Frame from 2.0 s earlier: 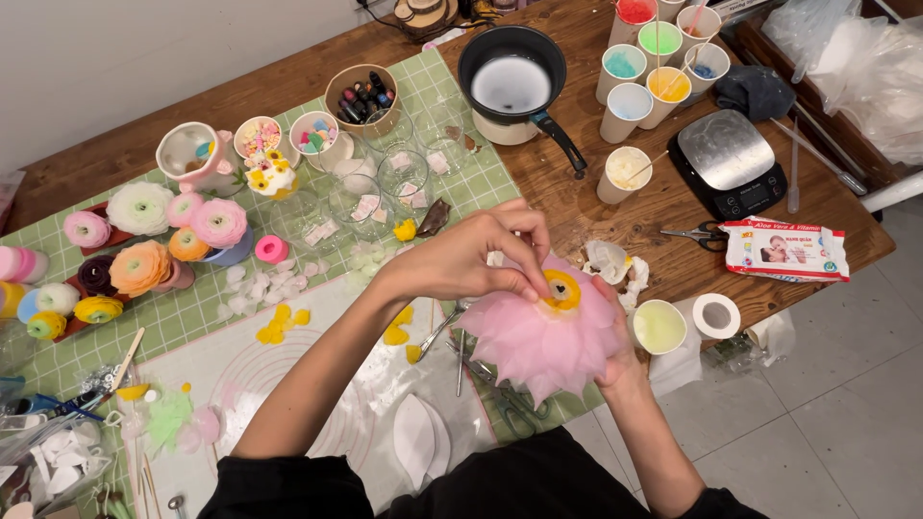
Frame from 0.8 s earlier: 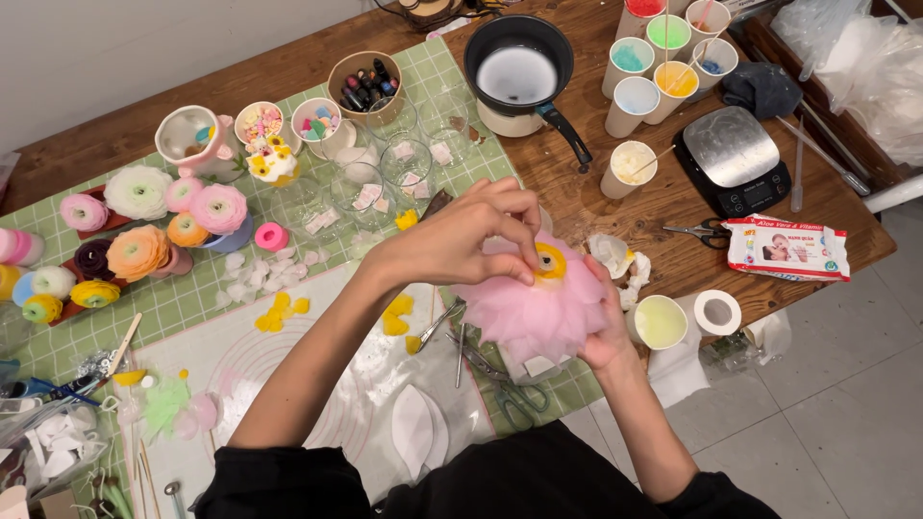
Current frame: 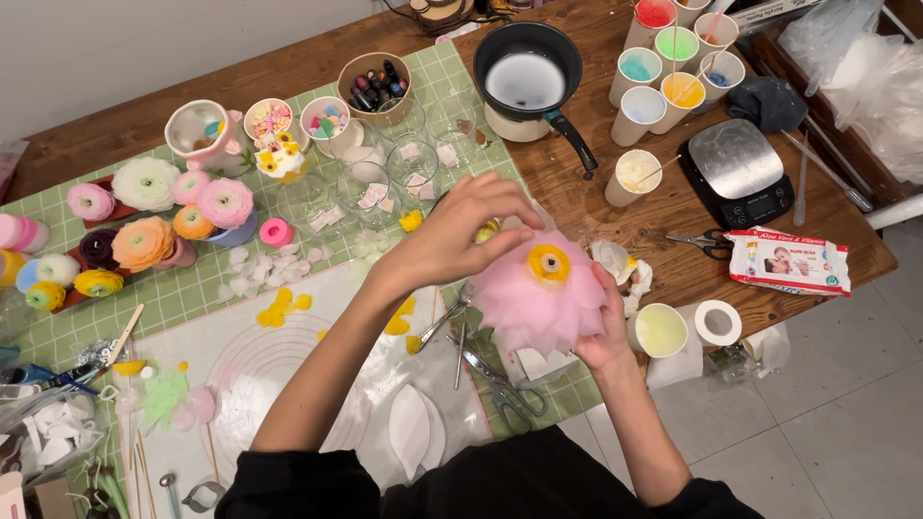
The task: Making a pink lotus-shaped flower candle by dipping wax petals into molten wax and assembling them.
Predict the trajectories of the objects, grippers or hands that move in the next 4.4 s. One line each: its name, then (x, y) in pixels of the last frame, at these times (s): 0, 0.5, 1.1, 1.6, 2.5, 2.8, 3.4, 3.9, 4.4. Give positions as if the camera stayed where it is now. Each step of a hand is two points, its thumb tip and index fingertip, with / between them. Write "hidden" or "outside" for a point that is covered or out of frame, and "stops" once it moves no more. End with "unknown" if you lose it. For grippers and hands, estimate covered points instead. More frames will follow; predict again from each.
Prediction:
pink lotus flower candle: (539, 290) (555, 274) (548, 265) (548, 259) (554, 265) stops
left hand: (527, 246)/(532, 237) (521, 276)/(522, 267) (518, 294)/(519, 282) (499, 285)/(508, 283) (487, 274)/(502, 279) (472, 260)/(486, 261) (527, 288)/(524, 275) (491, 263)/(501, 259) (515, 273)/(520, 259)
right hand: (597, 266)/(556, 256) (607, 262)/(564, 246) (601, 269)/(566, 249) (596, 277)/(573, 256) (601, 285)/(577, 263) (601, 289)/(576, 264) (589, 287)/(580, 267) (592, 282)/(573, 264) (605, 275)/(577, 257)

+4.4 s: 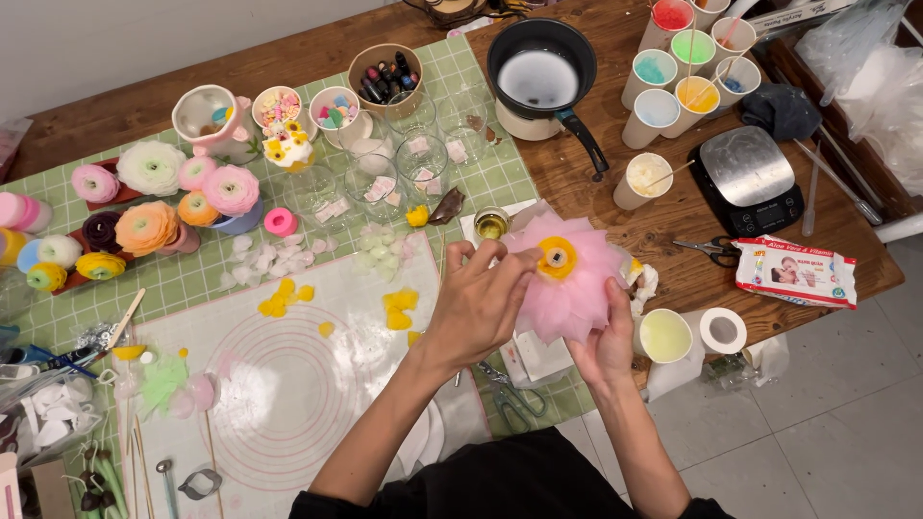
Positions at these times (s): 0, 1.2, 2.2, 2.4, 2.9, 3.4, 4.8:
pink lotus flower candle: (562, 274) (788, 336) (716, 345) (702, 330) (675, 307) (656, 310) (562, 354)
crumpled white tissue with yellow stain: (632, 268) (631, 268) (612, 266) (611, 265) hidden hidden (653, 275)
left hand: (524, 276)/(531, 263) (625, 274)/(637, 247) (590, 249)/(594, 251) (592, 250)/(596, 250) (612, 258)/(596, 251) (683, 263)/(685, 244) (567, 361)/(565, 318)
right hand: (613, 281)/(584, 261) (866, 377)/(824, 319) (797, 379)/(749, 336) (784, 360)/(737, 318) (762, 324)/(711, 285) (739, 306)/(678, 270) (631, 292)/(578, 273)

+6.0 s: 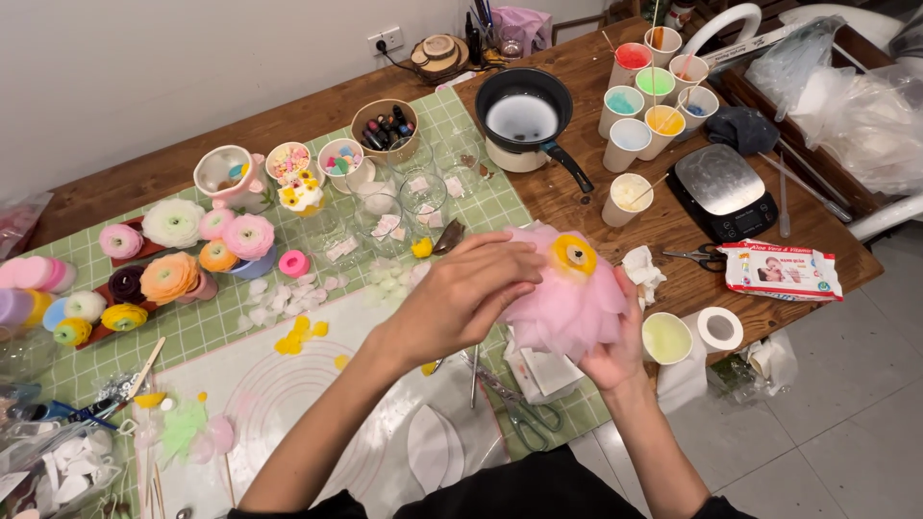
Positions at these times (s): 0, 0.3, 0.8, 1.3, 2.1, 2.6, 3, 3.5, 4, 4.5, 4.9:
pink lotus flower candle: (562, 290) (553, 283) (544, 283) (546, 277) (547, 275) (550, 274) (553, 273) (563, 270) (600, 272) (672, 292) (688, 298)
crumpled white tissue with yellow stain: (642, 268) (642, 268) (642, 268) (642, 268) (642, 268) (642, 268) (642, 268) (642, 268) (632, 261) (625, 255) (621, 251)
left hand: (525, 294)/(536, 280) (514, 295)/(518, 285) (509, 270)/(509, 267) (509, 275)/(510, 275) (510, 279)/(512, 280) (512, 283)/(515, 286) (512, 282)/(515, 287) (514, 285)/(518, 295) (461, 281)/(469, 284) (596, 218)/(580, 233) (595, 265)/(608, 245)
right hand: (622, 267)/(568, 252) (612, 269)/(566, 252) (602, 271)/(558, 254) (599, 272)/(557, 255) (597, 280)/(570, 262) (597, 281)/(571, 261) (598, 288)/(572, 266) (593, 295)/(591, 271) (667, 286)/(628, 249) (743, 313)/(706, 266) (762, 317)/(722, 276)

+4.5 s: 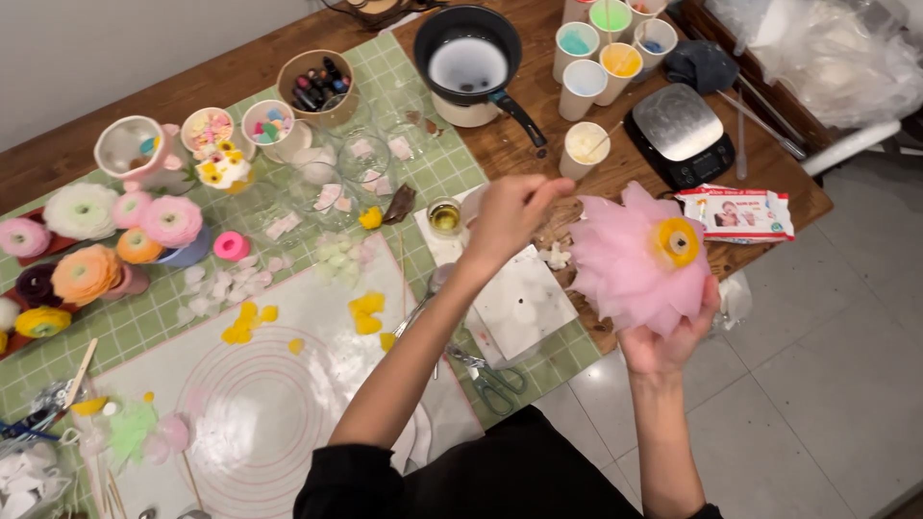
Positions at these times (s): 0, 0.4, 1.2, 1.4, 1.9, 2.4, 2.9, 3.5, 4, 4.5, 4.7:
pink lotus flower candle: (643, 259) (660, 262) (640, 284) (635, 286) (638, 282) (631, 285) (630, 283) (628, 314) (621, 298) (611, 300) (612, 296)
crumpled white tissue with yellow stain: (592, 219) (590, 215) hidden hidden hidden hidden hidden hidden hidden (624, 221) (624, 221)
left hand: (562, 185)/(547, 201) (566, 229)/(578, 207) (637, 286)/(636, 261) (627, 277)/(633, 256) (626, 265)/(633, 255) (622, 267)/(619, 259) (632, 185)/(607, 193) (634, 305)/(629, 278) (624, 244)/(636, 239) (594, 280)/(595, 271) (577, 264)/(574, 256)
right hand: (716, 279)/(678, 229) (734, 279)/(693, 237) (703, 269)/(657, 245) (697, 268)/(647, 245) (697, 267)/(650, 235) (687, 267)/(641, 244) (698, 268)/(645, 244) (687, 276)/(637, 254) (680, 270)/(627, 252) (665, 273)/(615, 256) (681, 282)/(638, 259)

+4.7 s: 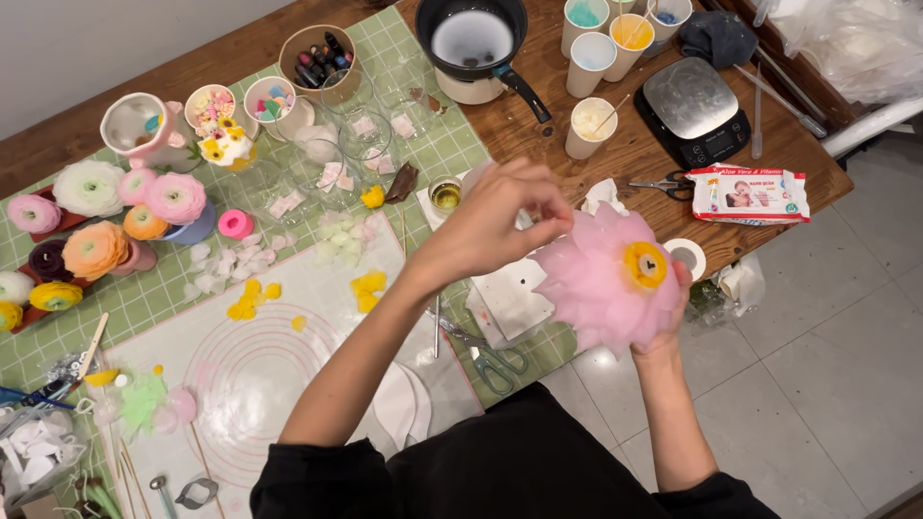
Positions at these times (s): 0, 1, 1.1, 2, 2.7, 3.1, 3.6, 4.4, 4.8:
pink lotus flower candle: (610, 277) (613, 296) (617, 295) (619, 282) (610, 255) (612, 252) (617, 253) (609, 258) (602, 258)
left hand: (566, 238)/(564, 231) (601, 257)/(600, 249) (623, 227)/(616, 223) (609, 244)/(609, 234) (590, 195)/(608, 174) (578, 169)/(601, 151) (614, 269)/(643, 213) (602, 271)/(639, 205) (596, 261)/(628, 198)
right hand: (680, 263)/(637, 240) (683, 278)/(633, 249) (686, 277)/(639, 249) (682, 263)/(631, 239) (670, 258)/(635, 231) (670, 259)/(643, 234) (675, 256)/(646, 233) (670, 254)/(632, 231) (660, 252)/(626, 233)

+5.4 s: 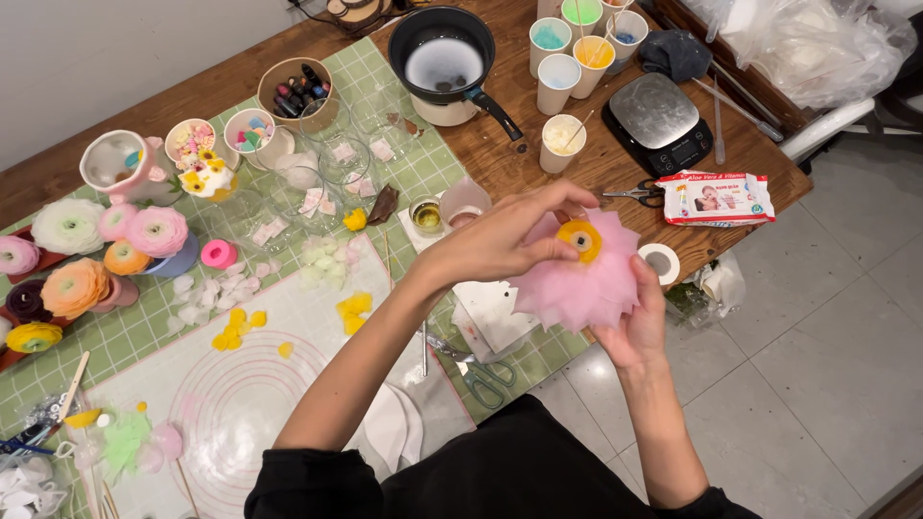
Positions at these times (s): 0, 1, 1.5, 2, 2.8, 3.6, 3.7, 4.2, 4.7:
pink lotus flower candle: (577, 265) (579, 277) (580, 278) (579, 280) (565, 293) (577, 263) (575, 266) (575, 260) (587, 229)
left hand: (575, 264)/(590, 204) (574, 278)/(602, 214) (577, 279)/(604, 207) (573, 278)/(602, 207) (551, 305)/(605, 231) (554, 294)/(578, 231) (560, 294)/(578, 233) (582, 294)/(570, 229) (616, 234)/(567, 192)
right hand: (635, 257)/(596, 241) (638, 257)/(591, 238) (639, 257)/(590, 241) (634, 258)/(591, 239) (635, 272)/(585, 250) (628, 277)/(604, 248) (652, 271)/(604, 244) (670, 227)/(582, 215) (670, 226)/(594, 205)

